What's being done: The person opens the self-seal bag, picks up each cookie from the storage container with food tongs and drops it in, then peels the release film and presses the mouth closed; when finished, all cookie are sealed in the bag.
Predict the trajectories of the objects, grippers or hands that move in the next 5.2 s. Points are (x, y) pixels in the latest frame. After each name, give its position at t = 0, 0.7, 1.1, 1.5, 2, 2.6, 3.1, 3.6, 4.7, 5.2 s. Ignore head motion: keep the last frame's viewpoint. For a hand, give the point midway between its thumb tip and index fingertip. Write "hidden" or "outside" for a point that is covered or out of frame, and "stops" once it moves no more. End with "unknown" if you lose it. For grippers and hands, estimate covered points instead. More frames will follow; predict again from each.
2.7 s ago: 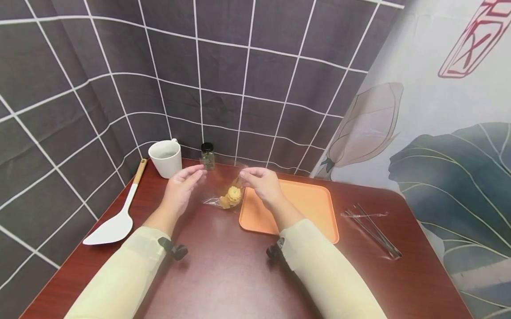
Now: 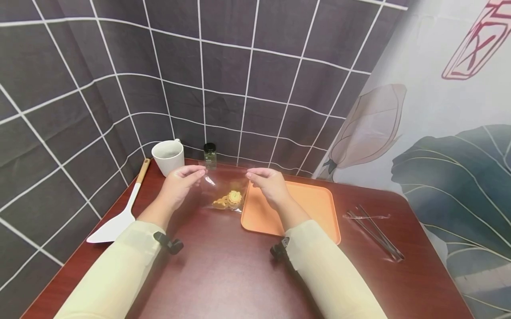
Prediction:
left hand: (206, 170) (206, 171) (204, 168) (206, 172) (208, 174) (207, 173) (206, 174) (211, 172) (219, 180) (219, 181)
right hand: (250, 173) (250, 175) (251, 172) (249, 176) (250, 176) (252, 176) (252, 175) (252, 176) (241, 181) (239, 184)

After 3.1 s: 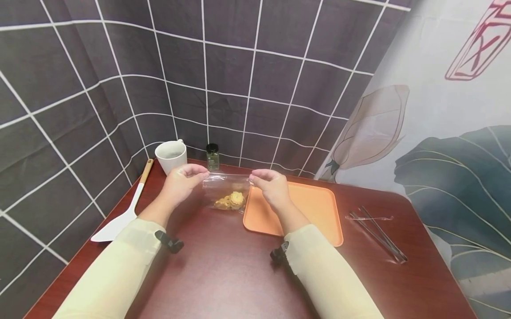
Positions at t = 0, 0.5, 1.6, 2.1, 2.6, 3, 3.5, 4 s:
left hand: (209, 174) (213, 172) (221, 180) (222, 181) (216, 179) (211, 179) stops
right hand: (254, 176) (254, 176) (243, 181) (241, 184) (246, 183) (252, 184) stops

